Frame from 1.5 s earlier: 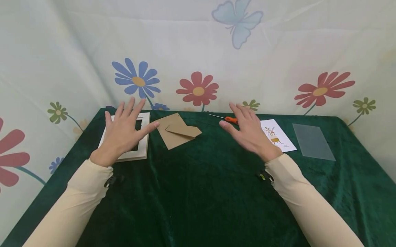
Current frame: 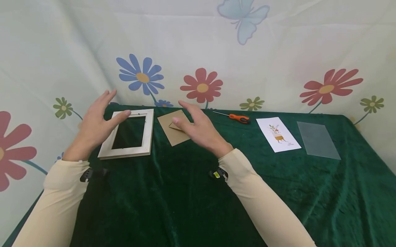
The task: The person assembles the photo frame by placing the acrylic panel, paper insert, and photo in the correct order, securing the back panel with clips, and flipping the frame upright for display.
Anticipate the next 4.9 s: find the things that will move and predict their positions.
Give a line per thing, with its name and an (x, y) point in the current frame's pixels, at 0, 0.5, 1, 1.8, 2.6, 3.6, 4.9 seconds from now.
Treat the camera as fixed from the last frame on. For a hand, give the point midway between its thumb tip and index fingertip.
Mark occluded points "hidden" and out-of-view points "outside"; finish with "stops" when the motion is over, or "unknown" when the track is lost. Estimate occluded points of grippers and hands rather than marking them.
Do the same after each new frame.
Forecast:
white photo frame: (129, 132) (129, 132) (129, 132) (129, 132) (129, 132) (128, 132) (129, 115)
right hand: (174, 111) (160, 111) (152, 110) (146, 114) (146, 125) (145, 134) (149, 116)

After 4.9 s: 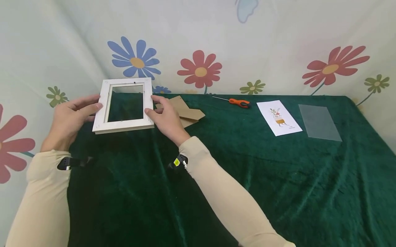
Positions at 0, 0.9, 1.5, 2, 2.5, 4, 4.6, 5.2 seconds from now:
white photo frame: (125, 104) (155, 94) (192, 109) (212, 119) (229, 123) (231, 136) stops
left hand: (100, 102) (125, 90) (159, 104) (181, 113) (200, 117) (206, 130) stops
right hand: (147, 104) (178, 96) (214, 111) (235, 121) (249, 118) (248, 132) stops

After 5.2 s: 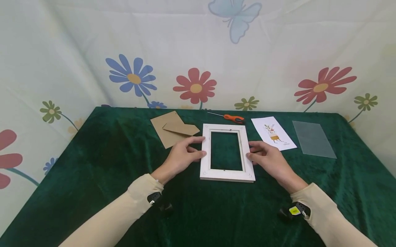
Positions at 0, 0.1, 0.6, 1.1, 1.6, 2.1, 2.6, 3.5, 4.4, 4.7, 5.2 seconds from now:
right hand: (242, 148) (242, 148) (242, 148) (242, 148) (246, 139) (255, 127) (268, 119) (287, 109) (299, 111) (302, 113) (304, 118)

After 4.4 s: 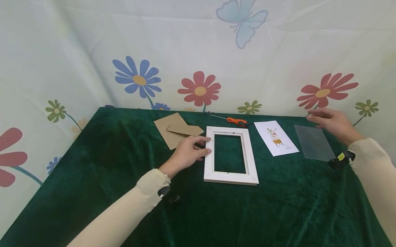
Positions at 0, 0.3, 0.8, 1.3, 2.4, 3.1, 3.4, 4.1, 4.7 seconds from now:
clear acrylic panel: (314, 143) (314, 143) (314, 143) (314, 143) (314, 143) (310, 145) (312, 143) (316, 135) (292, 123)
right hand: (302, 115) (304, 117) (307, 123) (310, 126) (312, 132) (316, 131) (318, 127) (324, 115) (301, 106)

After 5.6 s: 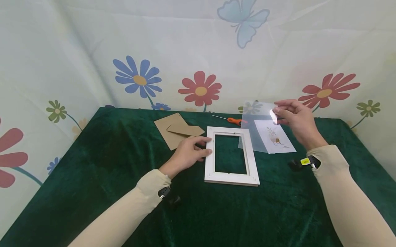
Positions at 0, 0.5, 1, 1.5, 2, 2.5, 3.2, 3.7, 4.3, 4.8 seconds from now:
clear acrylic panel: (257, 127) (247, 125) (242, 130) (242, 136) (240, 138) (234, 143) (231, 147) (231, 148) stops
right hand: (269, 106) (259, 106) (254, 110) (253, 115) (249, 119) (244, 122) (241, 125) (240, 127) (238, 130) (238, 132)

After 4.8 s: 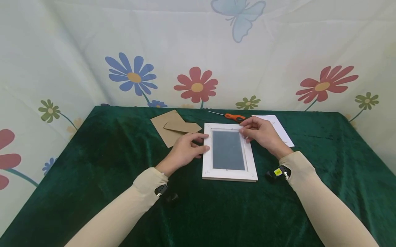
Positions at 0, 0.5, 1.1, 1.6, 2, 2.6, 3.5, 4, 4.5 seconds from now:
right hand: (236, 128) (235, 129) (234, 129) (234, 129) (234, 130) (234, 129) (235, 129) (244, 120) (252, 116)

